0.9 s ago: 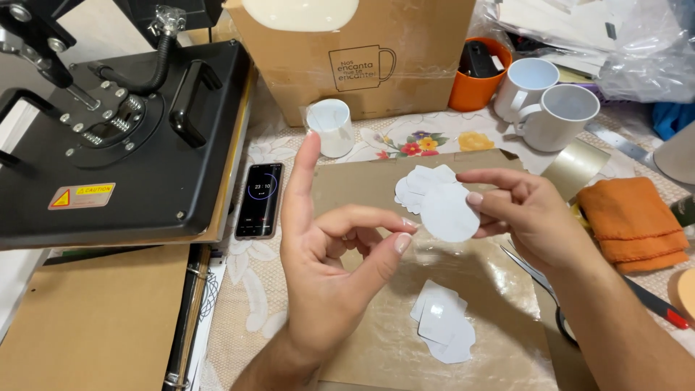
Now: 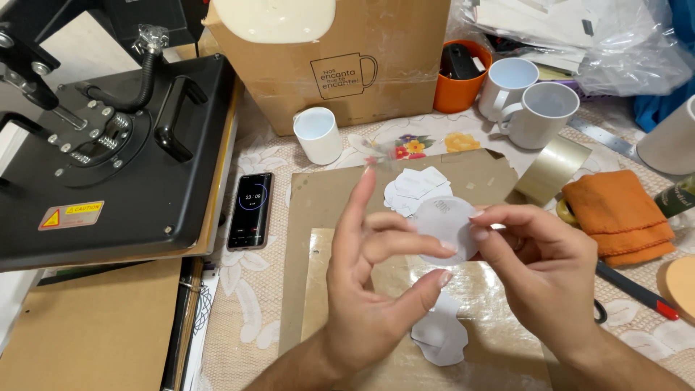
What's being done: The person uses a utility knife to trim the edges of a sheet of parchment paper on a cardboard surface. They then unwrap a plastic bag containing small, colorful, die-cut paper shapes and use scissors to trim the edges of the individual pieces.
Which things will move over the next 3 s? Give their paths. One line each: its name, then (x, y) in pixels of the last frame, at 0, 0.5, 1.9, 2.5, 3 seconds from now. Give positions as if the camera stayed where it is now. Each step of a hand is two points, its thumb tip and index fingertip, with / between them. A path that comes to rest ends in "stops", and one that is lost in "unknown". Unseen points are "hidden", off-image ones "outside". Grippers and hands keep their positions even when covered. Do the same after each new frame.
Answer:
round white paper cutout: (444, 229) (435, 237) (425, 224) (443, 233) (443, 236)
left hand: (446, 269)/(367, 175) (430, 249)/(436, 228) (415, 243)/(367, 165) (428, 268)/(391, 177) (427, 277)/(383, 186)
right hand: (478, 231)/(476, 221) (474, 255)/(465, 235) (460, 255)/(464, 262) (452, 256)/(456, 262) (450, 246)/(483, 252)

